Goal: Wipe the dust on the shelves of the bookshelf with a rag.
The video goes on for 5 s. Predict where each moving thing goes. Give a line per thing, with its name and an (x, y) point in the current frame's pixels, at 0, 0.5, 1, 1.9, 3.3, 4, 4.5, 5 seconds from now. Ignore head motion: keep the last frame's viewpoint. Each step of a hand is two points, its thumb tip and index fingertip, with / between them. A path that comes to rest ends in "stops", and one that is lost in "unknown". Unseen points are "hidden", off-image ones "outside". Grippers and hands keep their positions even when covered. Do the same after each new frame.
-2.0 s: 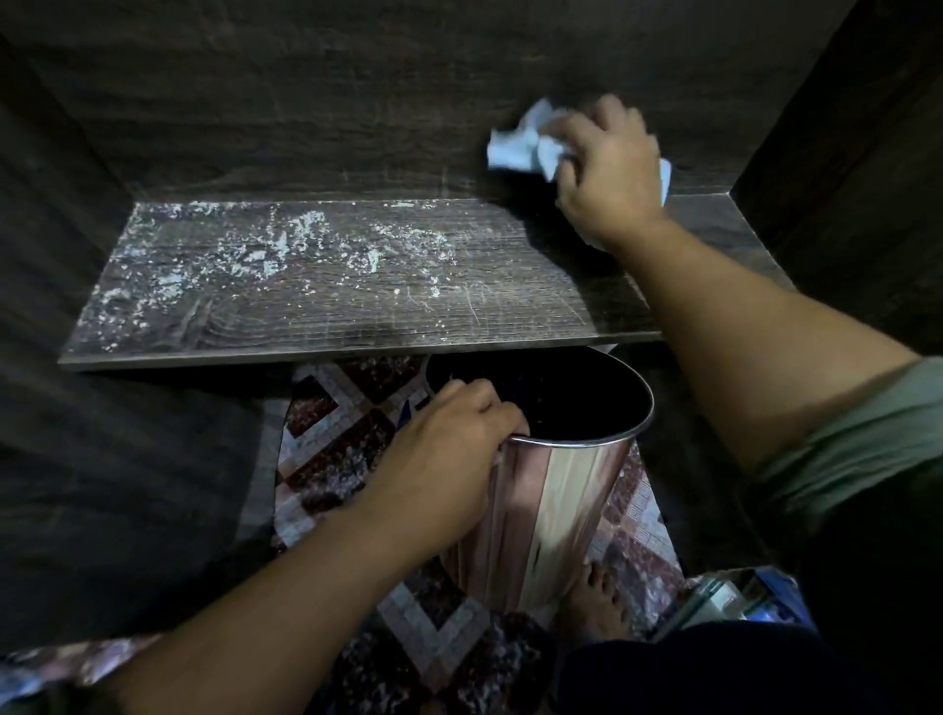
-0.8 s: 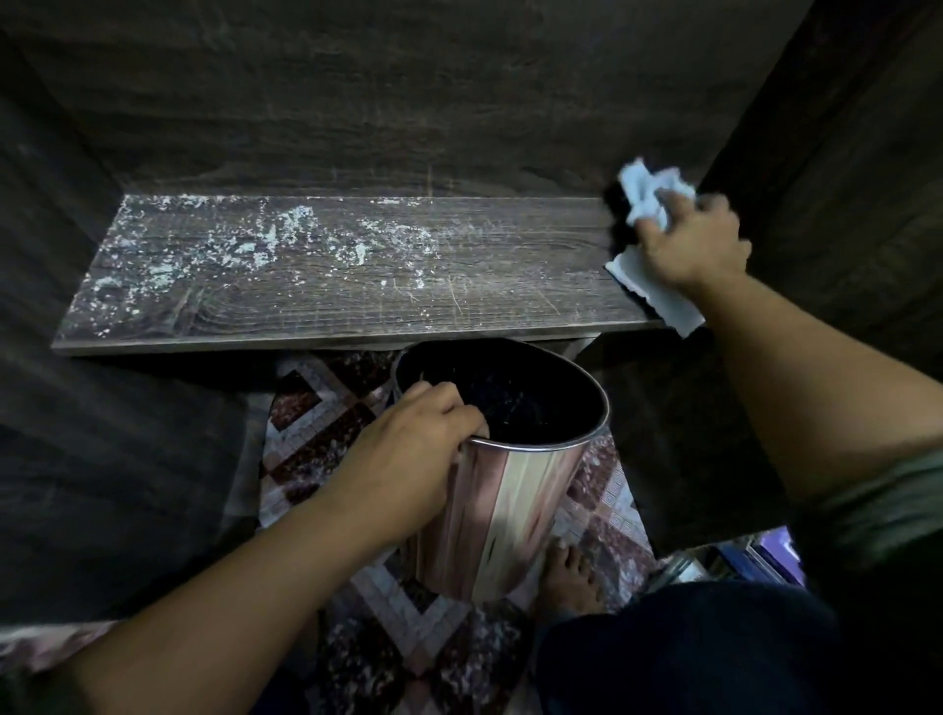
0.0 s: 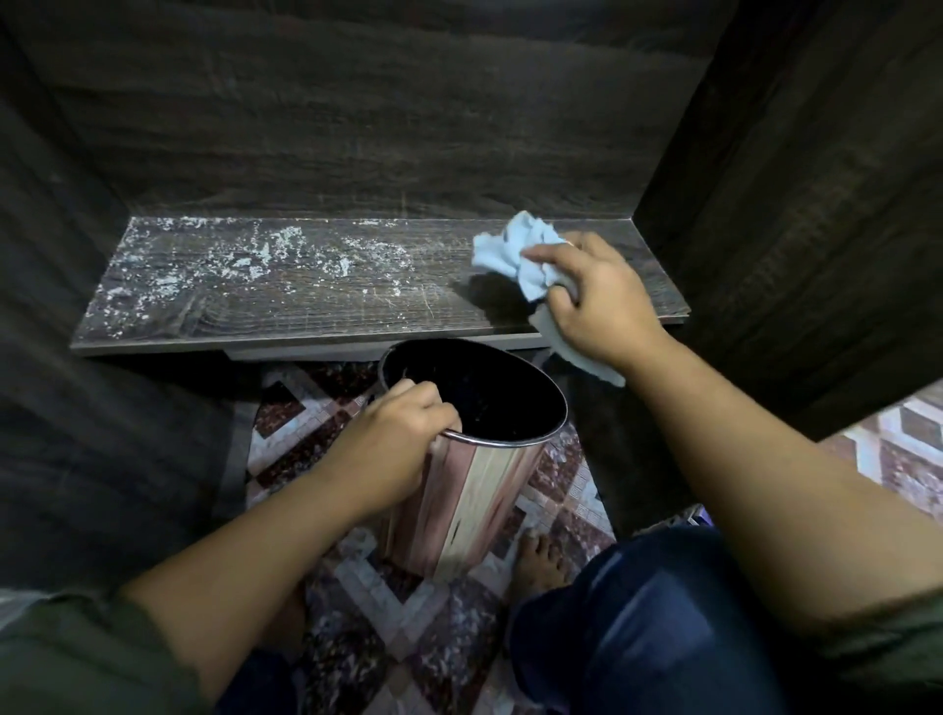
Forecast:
light blue rag: (538, 273) (491, 259) (516, 300) (529, 297) (453, 236) (275, 253) (335, 296) (87, 250)
wood-patterned waste bin: (469, 450) (469, 447) (475, 451) (506, 423) (454, 435) (447, 455) (409, 459) (359, 452)
left hand: (424, 438)/(453, 433) (422, 436)/(455, 428) (431, 433)/(456, 427) (522, 310)/(528, 269) (467, 255)/(453, 236) (288, 256)/(268, 228) (354, 304)/(339, 276) (130, 267)/(100, 224)
right hand: (556, 288)/(529, 254) (495, 282)/(481, 241) (499, 474)/(485, 395) (508, 442)/(515, 415) (463, 439)/(457, 420) (453, 464)/(448, 440) (443, 550)/(430, 520) (390, 536)/(384, 498)

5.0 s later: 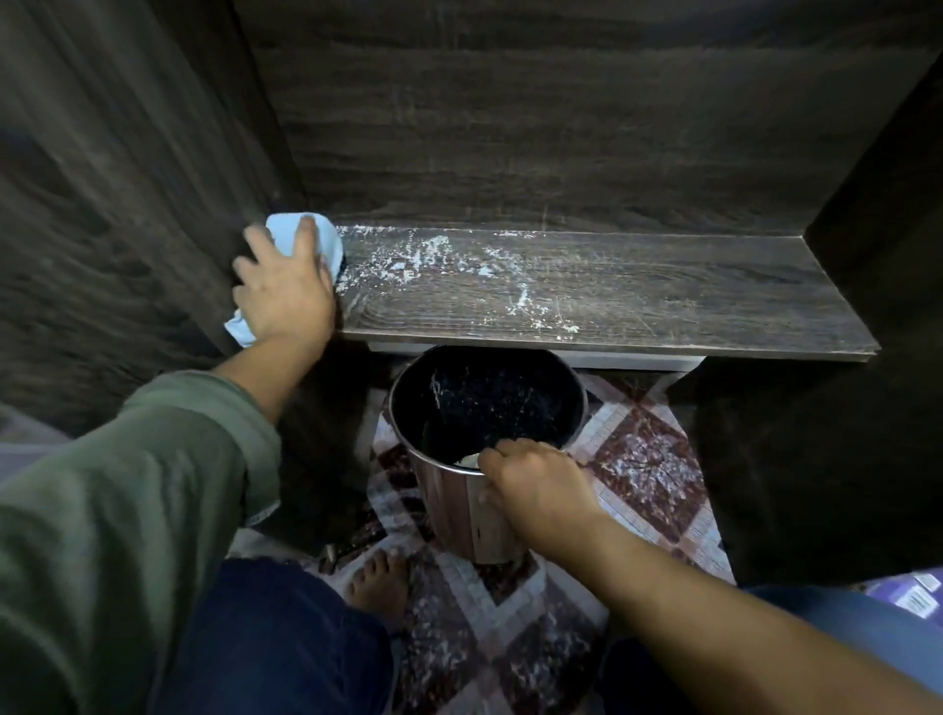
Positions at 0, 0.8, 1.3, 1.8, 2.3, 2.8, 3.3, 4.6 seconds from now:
light blue rag: (299, 251) (427, 274) (448, 289) (540, 279) (565, 351) (555, 329) (436, 263) (403, 256)
wood-patterned waste bin: (485, 450) (502, 458) (519, 456) (536, 463) (538, 472) (541, 478) (522, 461) (507, 456)
left hand: (320, 265)/(304, 229) (437, 280)/(413, 268) (449, 302)/(436, 284) (532, 284)/(530, 262) (559, 364)/(563, 344) (550, 345)/(541, 312) (435, 279)/(420, 250) (397, 263)/(379, 249)
right hand: (506, 537)/(505, 499) (510, 466)/(502, 460) (531, 484)/(525, 463) (555, 488)/(550, 469) (563, 501)/(557, 479) (565, 499)/(557, 477) (542, 475)/(529, 466) (520, 477)/(514, 464)

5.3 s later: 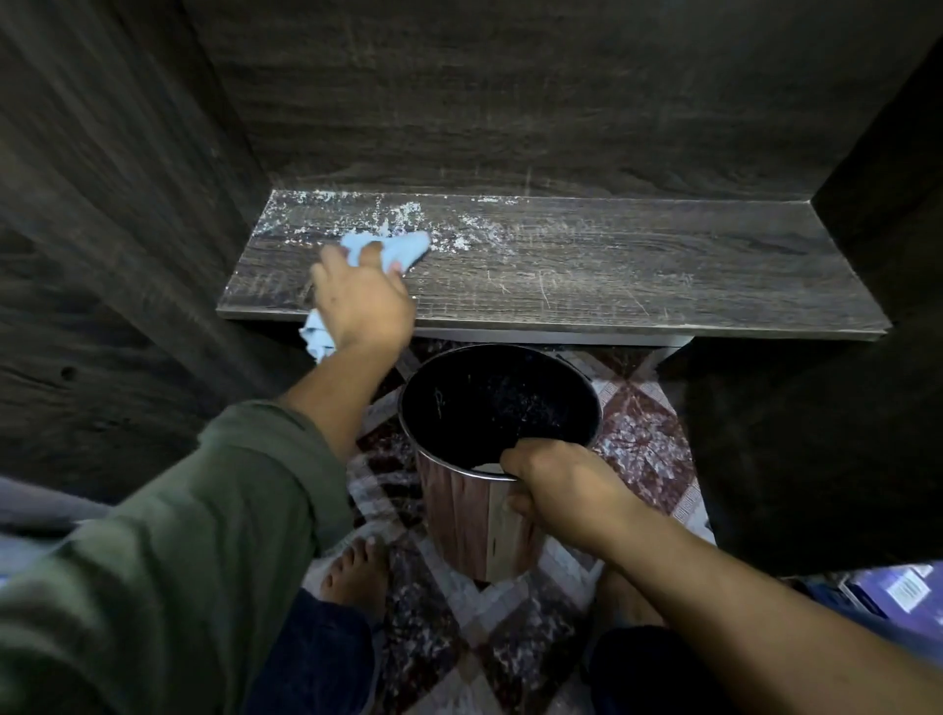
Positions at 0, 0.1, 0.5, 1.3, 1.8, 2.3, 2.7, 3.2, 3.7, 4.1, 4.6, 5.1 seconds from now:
light blue rag: (379, 258) (421, 264) (443, 241) (498, 246) (525, 350) (485, 301) (504, 170) (515, 208) (525, 285) (482, 224) (513, 298) (485, 288)
wood-patterned waste bin: (494, 457) (496, 457) (502, 458) (508, 466) (508, 467) (509, 467) (509, 461) (510, 456) (512, 462) (511, 456) (516, 458) (520, 468)
left hand: (388, 261)/(367, 243) (427, 267)/(415, 246) (444, 236)/(433, 199) (493, 246)/(494, 224) (512, 359)/(525, 339) (482, 326)/(482, 296) (498, 176)/(500, 149) (526, 215)/(512, 191) (528, 293)/(524, 275) (485, 231)/(486, 206) (509, 308)/(509, 295) (482, 306)/(476, 274)
right hand: (511, 484)/(510, 467) (514, 484)/(513, 466) (521, 486)/(517, 465) (528, 495)/(523, 470) (531, 497)/(525, 472) (532, 491)/(525, 469) (530, 487)/(530, 472) (534, 481)/(527, 465) (533, 490)/(529, 468) (534, 484)/(523, 460) (538, 488)/(531, 462) (544, 496)/(529, 471)

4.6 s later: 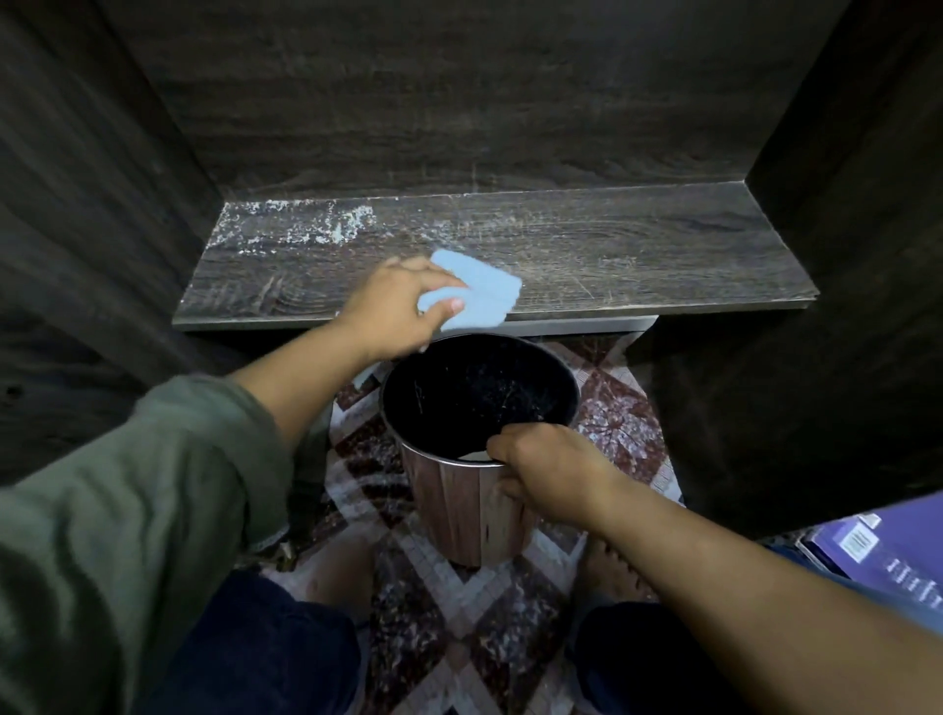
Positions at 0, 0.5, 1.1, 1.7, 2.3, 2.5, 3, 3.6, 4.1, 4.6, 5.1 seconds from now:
light blue rag: (463, 292) (428, 282) (370, 264) (217, 265) (325, 246) (213, 251) (400, 270) (443, 251) (451, 300) (444, 286) (395, 262)
wood-patterned waste bin: (476, 445) (480, 455) (456, 438) (436, 413) (446, 417) (449, 419) (459, 423) stops
left hand: (458, 301)/(461, 290) (425, 300)/(420, 270) (368, 277)/(358, 248) (238, 280)/(208, 248) (327, 250)/(315, 231) (235, 258)/(208, 240) (406, 280)/(402, 260) (455, 256)/(455, 249) (453, 307)/(453, 288) (450, 298)/(446, 280) (403, 264)/(393, 243)
right hand: (498, 472)/(491, 448) (504, 480)/(490, 458) (475, 464)/(468, 448) (459, 472)/(458, 458) (463, 466)/(465, 458) (468, 467)/(471, 457) (484, 478)/(489, 466) (487, 471)/(491, 455) (483, 464)/(479, 444) stops

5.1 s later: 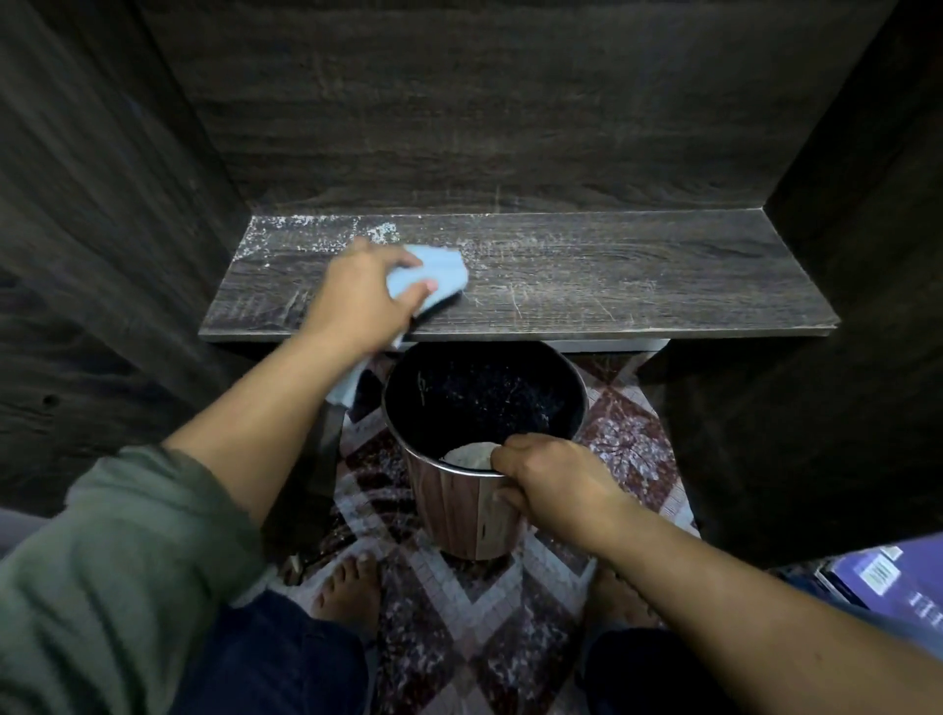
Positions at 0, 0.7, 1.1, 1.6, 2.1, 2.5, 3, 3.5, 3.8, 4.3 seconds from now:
light blue rag: (420, 280) (413, 229) (422, 226) (431, 269) (422, 244) (478, 296) (409, 261) (469, 335) (434, 300) (438, 301)
left hand: (428, 282)/(418, 261) (426, 231)/(408, 220) (423, 227)/(415, 212) (435, 271)/(433, 258) (427, 255)/(431, 238) (478, 307)/(487, 301) (403, 261)/(401, 248) (472, 351)/(470, 339) (434, 306)/(426, 284) (444, 311)/(429, 277)

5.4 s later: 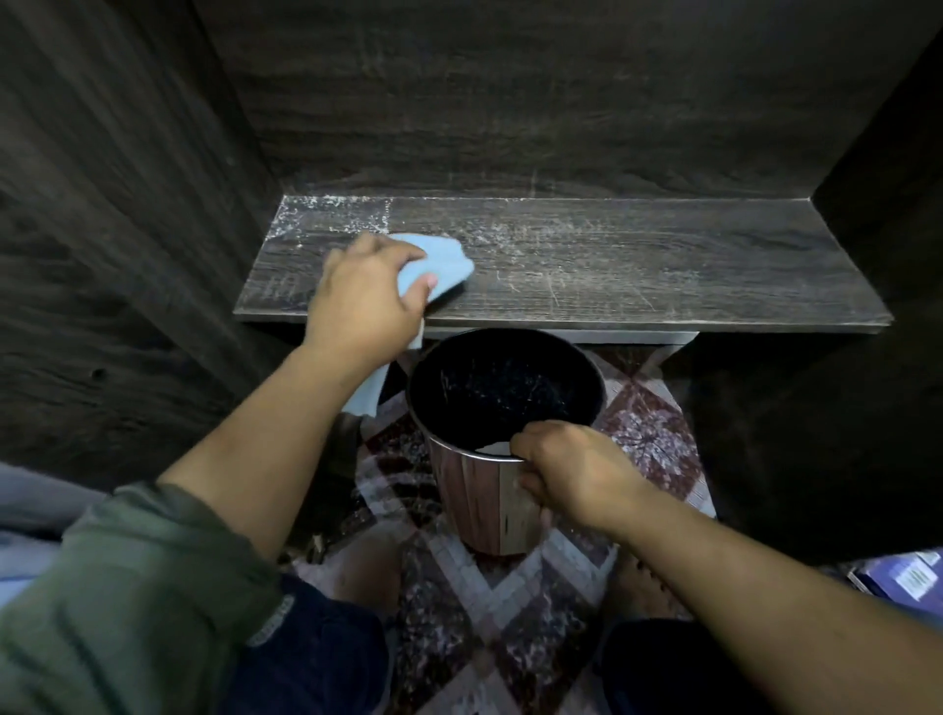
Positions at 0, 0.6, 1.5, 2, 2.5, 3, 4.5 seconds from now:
light blue rag: (423, 270) (258, 238) (395, 239) (325, 243) (421, 200) (487, 261) (477, 295)
wood-patterned waste bin: (502, 439) (484, 429) (494, 431) (505, 437) (508, 436) (513, 446) (524, 456)
left hand: (426, 271)/(417, 249) (293, 259)/(244, 213) (397, 230)/(376, 217) (331, 231)/(302, 232) (430, 199)/(410, 180) (495, 269)/(493, 247) (481, 304)/(476, 281)
right hand: (521, 466)/(518, 453) (497, 457)/(497, 450) (509, 460)/(510, 449) (521, 470)/(520, 458) (523, 466)/(518, 450) (533, 477)/(529, 460) (546, 475)/(542, 465)

